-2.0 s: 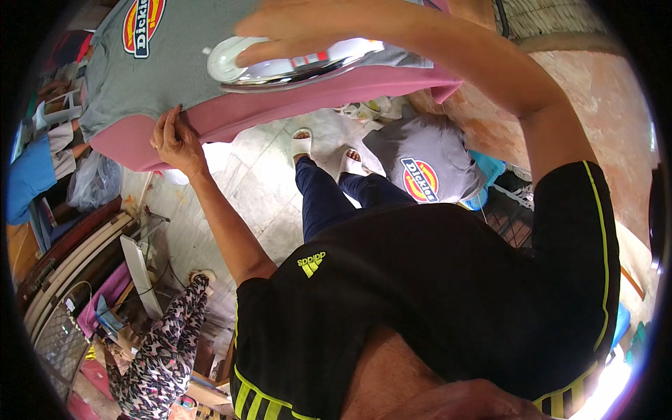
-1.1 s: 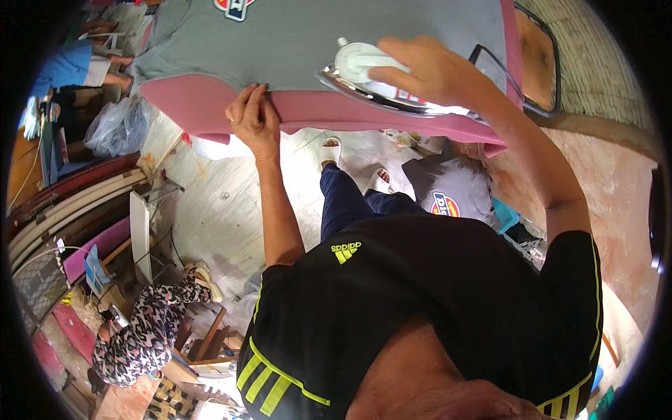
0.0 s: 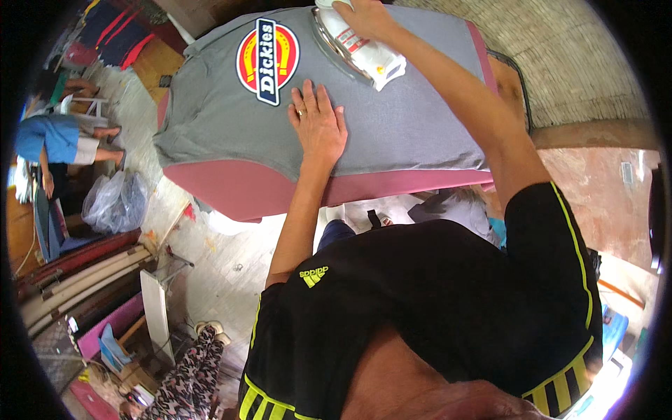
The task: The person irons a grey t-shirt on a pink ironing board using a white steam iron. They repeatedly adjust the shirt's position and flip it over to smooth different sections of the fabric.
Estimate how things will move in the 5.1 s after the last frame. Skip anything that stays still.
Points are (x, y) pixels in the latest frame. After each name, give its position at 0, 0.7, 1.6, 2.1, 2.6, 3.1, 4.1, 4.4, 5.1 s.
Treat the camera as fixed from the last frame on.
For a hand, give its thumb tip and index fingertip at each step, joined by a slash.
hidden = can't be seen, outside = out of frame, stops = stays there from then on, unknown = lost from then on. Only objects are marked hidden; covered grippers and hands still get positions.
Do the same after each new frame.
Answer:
white steam iron: (357, 44) (452, 50) (463, 66) (501, 157) (411, 156) (364, 166) (285, 159) (228, 157) (200, 156)
grey Dickies t-shirt: (320, 89) (320, 89) (320, 89) (320, 89) (320, 89) (320, 89) (320, 89) (338, 80) (359, 74)
left hand: (340, 110)/(319, 88) (366, 122)/(334, 87) unknown
right hand: (332, 6)/(346, 6) (439, 22)/(442, 28) (451, 26)/(458, 34) (487, 148)/(490, 138) (385, 153)/(393, 139) (357, 165)/(367, 147) (262, 147)/(280, 135) (213, 145)/(233, 133) (188, 142)/(203, 130)

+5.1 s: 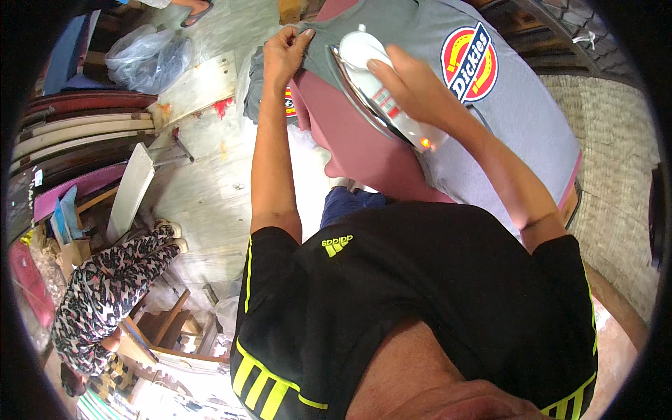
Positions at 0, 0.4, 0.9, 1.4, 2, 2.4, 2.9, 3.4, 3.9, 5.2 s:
white steam iron: (386, 97) (402, 116) (376, 80) (488, 176) (564, 235) (568, 224) (578, 232) (578, 232) (578, 232) (566, 234)
grey Dickies t-shirt: (483, 110) (472, 122) (472, 122) (472, 122) (472, 122) (472, 122) (478, 141) (478, 144) (470, 144) (497, 133)
left hand: (307, 35)/(299, 40) (435, 85)/(435, 69) (404, 71)/(407, 58) (498, 180)/(513, 141) (512, 204)/(527, 191) (557, 143)/(564, 155) (566, 150)/(567, 149) (570, 149)/(571, 148) (573, 169)/(577, 171) (380, 70)/(369, 54)
right hand: (369, 66)/(382, 65) (362, 76)/(357, 59) (346, 97)/(334, 80) (474, 144)/(470, 143) (577, 219)/(568, 224) (577, 211)/(577, 212) (517, 239)/(525, 239) (512, 252)/(516, 250) (522, 258)/(530, 252) (579, 223)/(575, 220)

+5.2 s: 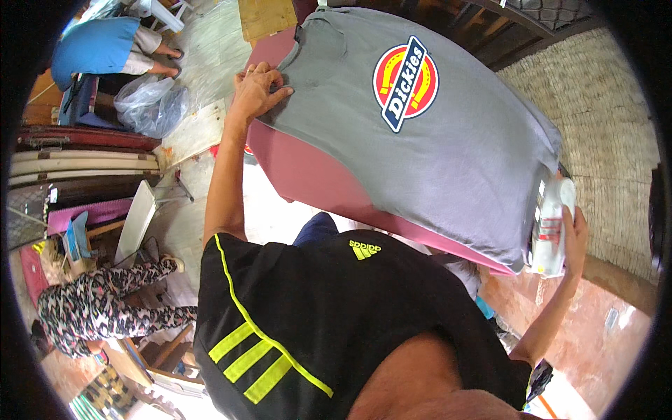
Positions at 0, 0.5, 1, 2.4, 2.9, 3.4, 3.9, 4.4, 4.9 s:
white steam iron: (550, 226) (319, 127) (300, 110) (214, 85) (238, 119) (247, 115) (357, 204) (423, 150) (461, 110)
grey Dickies t-shirt: (441, 131) (440, 128) (443, 125) (386, 122) (412, 111) (399, 135) stops
left hand: (289, 93)/(279, 82) (274, 81)/(263, 79) (256, 95)/(247, 88) (217, 111)/(213, 112) (222, 113)/(218, 112) (184, 104)/(205, 89) (298, 109)/(277, 83) (300, 114)/(279, 88) (393, 213)/(404, 173)
right hand: (564, 206)/(560, 206) (315, 116)/(336, 111) (293, 97)/(313, 90) (200, 67)/(217, 60) (232, 109)/(250, 103) (235, 103)/(254, 95) (355, 188)/(372, 189) (425, 125)/(437, 122) (466, 77)/(470, 76)

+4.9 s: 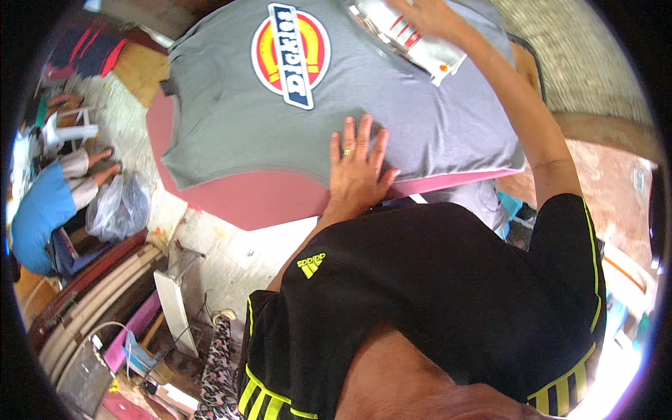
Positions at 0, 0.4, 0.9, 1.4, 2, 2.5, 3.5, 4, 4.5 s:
white steam iron: (404, 36) (490, 55) (475, 152) (511, 154) (517, 47) (546, 101) (543, 99) stops
grey Dickies t-shirt: (346, 94) (346, 94) (346, 94) (346, 94) (346, 94) (400, 86) (190, 154) (282, 182) (369, 210)
left hand: (396, 172)/(386, 130) (399, 173)/(388, 128) (384, 153)/(356, 121) (382, 156)/(354, 120) (425, 168)/(416, 126) (502, 164)/(507, 157) (104, 384)/(99, 377) unknown
right hand: (390, 1)/outside (469, 17)/(466, 7) (477, 153)/(473, 133) (513, 165)/(507, 143) (502, 17)/(501, 13) (544, 70)/(544, 70) unknown

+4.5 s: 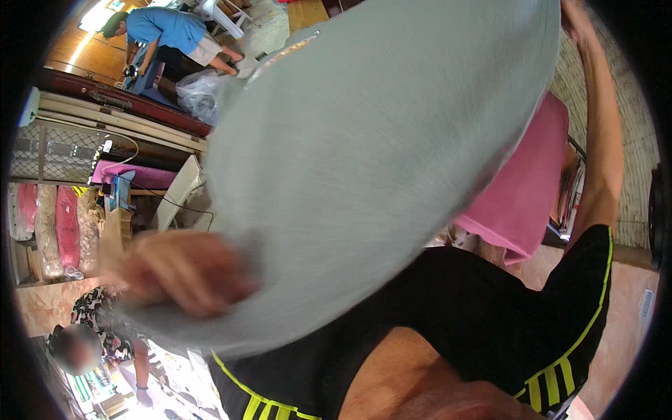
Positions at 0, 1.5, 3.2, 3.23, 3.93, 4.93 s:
grey Dickies t-shirt: (368, 168) (444, 118) (419, 109) (421, 108) (458, 127) (473, 141)
left hand: (179, 284)/(162, 236) (445, 147)/(447, 126) (313, 21)/(312, 18) (317, 17)/(316, 14) (445, 62)/(453, 38) unknown
right hand: (549, 2)/outside (535, 125)/(545, 112) (430, 29)/(431, 25) (429, 29)/(431, 25) (574, 125)/(578, 119) (513, 263)/(522, 258)

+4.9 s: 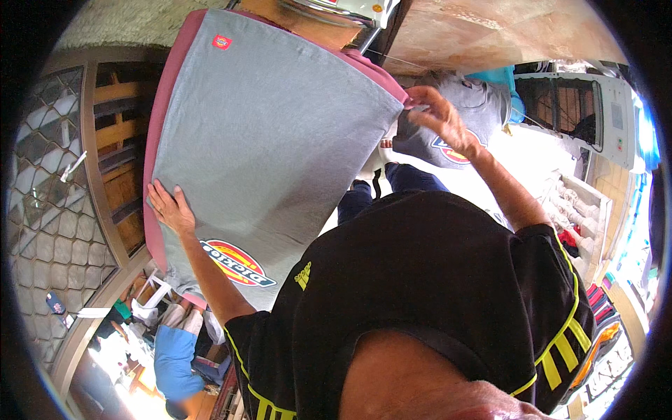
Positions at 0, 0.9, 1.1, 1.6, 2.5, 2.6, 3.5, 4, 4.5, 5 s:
white steam iron: (352, 7) (352, 7) (352, 7) (352, 7) (352, 7) (352, 7) (352, 7) (352, 7) outside (280, 86)
grey Dickies t-shirt: (268, 157) (262, 162) (261, 164) (242, 175) (261, 177) (269, 165) (285, 151) stops
right hand: (410, 117)/(406, 92) (405, 111)/(399, 104) (399, 112)/(412, 121) (268, 96)/(249, 66) (182, 186)/(161, 181) (182, 184)/(160, 181) (214, 164)/(184, 152) (242, 31)/(220, 8) outside (276, 67)/(285, 43)

